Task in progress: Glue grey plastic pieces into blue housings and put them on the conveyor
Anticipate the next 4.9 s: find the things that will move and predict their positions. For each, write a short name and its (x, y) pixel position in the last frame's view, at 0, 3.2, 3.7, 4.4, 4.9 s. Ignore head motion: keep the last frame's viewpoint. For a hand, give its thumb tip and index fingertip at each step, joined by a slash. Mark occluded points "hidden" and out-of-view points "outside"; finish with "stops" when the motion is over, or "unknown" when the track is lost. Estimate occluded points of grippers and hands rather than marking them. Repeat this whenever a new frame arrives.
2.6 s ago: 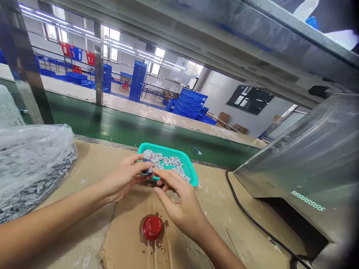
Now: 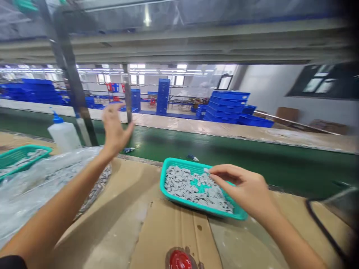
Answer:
blue housing with grey tip: (193, 158) (193, 158) (193, 158) (129, 149) (155, 164)
white glue bottle with blue cap: (65, 137) (71, 136) (67, 136) (72, 138) (76, 140)
small grey plastic piece: (206, 171) (217, 173) (213, 171) (219, 231) (184, 266)
left hand: (136, 126)/(125, 109) (69, 130)/(66, 123) (75, 133)/(62, 135) (127, 148)/(127, 148) (157, 164)/(159, 160)
right hand: (211, 174)/(209, 174) (217, 175)/(212, 171) (216, 175)/(212, 171) (224, 234)/(219, 228) outside

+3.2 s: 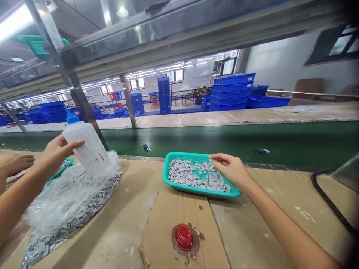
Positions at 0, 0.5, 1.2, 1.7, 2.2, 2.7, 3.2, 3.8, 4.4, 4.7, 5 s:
blue housing with grey tip: (147, 148) (147, 148) (135, 151) (152, 161) (156, 171) (161, 170) (168, 157) (154, 145) (119, 151) stops
blue housing with grey tip: (262, 151) (262, 151) (262, 151) (262, 151) (262, 151) (262, 151) (262, 151) (262, 151) (179, 150) (169, 141) (183, 164)
small grey plastic piece: (211, 160) (208, 159) (209, 204) (182, 232) (181, 227) (185, 200) (179, 161) hidden hidden hidden hidden
left hand: (85, 141)/(82, 137) (89, 144)/(80, 147) (134, 150)/(133, 150) (156, 159)/(158, 156) (163, 169)/(166, 163) (171, 173)/(174, 168) (177, 167)/(172, 164) (156, 146)/(155, 138) (175, 152)/(179, 148) (171, 146)/(175, 143) (188, 163)/(188, 164)
right hand: (211, 162)/(207, 159) (210, 162)/(207, 159) (212, 206)/(209, 202) (193, 239)/(183, 236) (194, 231)/(183, 226) (193, 201)/(185, 201) (184, 165)/(181, 163) (195, 168)/(188, 160) (202, 180)/(193, 180) (202, 179)/(195, 183) (198, 168)/(192, 170)

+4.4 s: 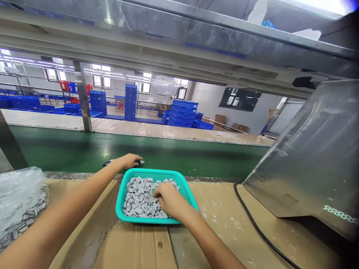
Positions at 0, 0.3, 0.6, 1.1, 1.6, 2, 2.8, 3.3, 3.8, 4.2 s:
blue housing with grey tip: (139, 161) (127, 151) (137, 180) (133, 184) (138, 192) (139, 186) (134, 186) (144, 187) (143, 187) (123, 165)
small grey plastic piece: hidden hidden (154, 186) (146, 201) outside outside (154, 199) (150, 184) (149, 188) hidden
left hand: (135, 163)/(140, 159) (131, 158)/(135, 154) (148, 185)/(149, 186) (150, 205)/(151, 200) (139, 194)/(150, 189) (142, 186)/(147, 182) (146, 191)/(148, 186) (148, 196)/(148, 195) (151, 194)/(148, 195) (129, 163)/(131, 164)
right hand: (162, 199)/(152, 200) (162, 199)/(154, 205) (159, 188)/(153, 191) (156, 201)/(149, 204) outside outside (160, 203)/(155, 200) (154, 188)/(152, 186) (155, 193)/(146, 192) (147, 197)/(140, 180)

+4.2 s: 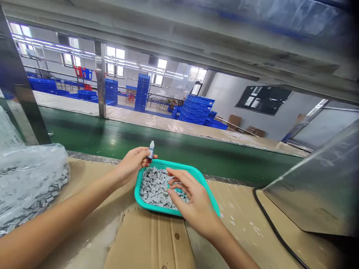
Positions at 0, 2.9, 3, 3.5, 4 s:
blue housing with grey tip: (151, 152) (117, 152) stops
left hand: (152, 151)/(152, 153) (118, 153)/(118, 149) stops

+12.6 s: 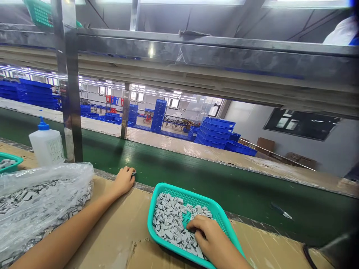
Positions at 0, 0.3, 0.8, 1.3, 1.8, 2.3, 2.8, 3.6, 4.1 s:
blue housing with grey tip: (134, 173) (134, 173) (133, 173) (133, 173) (131, 168) (120, 165) stops
right hand: (199, 229)/(187, 233) (195, 226)/(187, 232) (192, 223)/(186, 232) (196, 228)/(186, 230) (195, 228)/(184, 229) (193, 220)/(186, 227) (195, 221)/(190, 227) (197, 221)/(186, 226) (191, 220)/(181, 223)

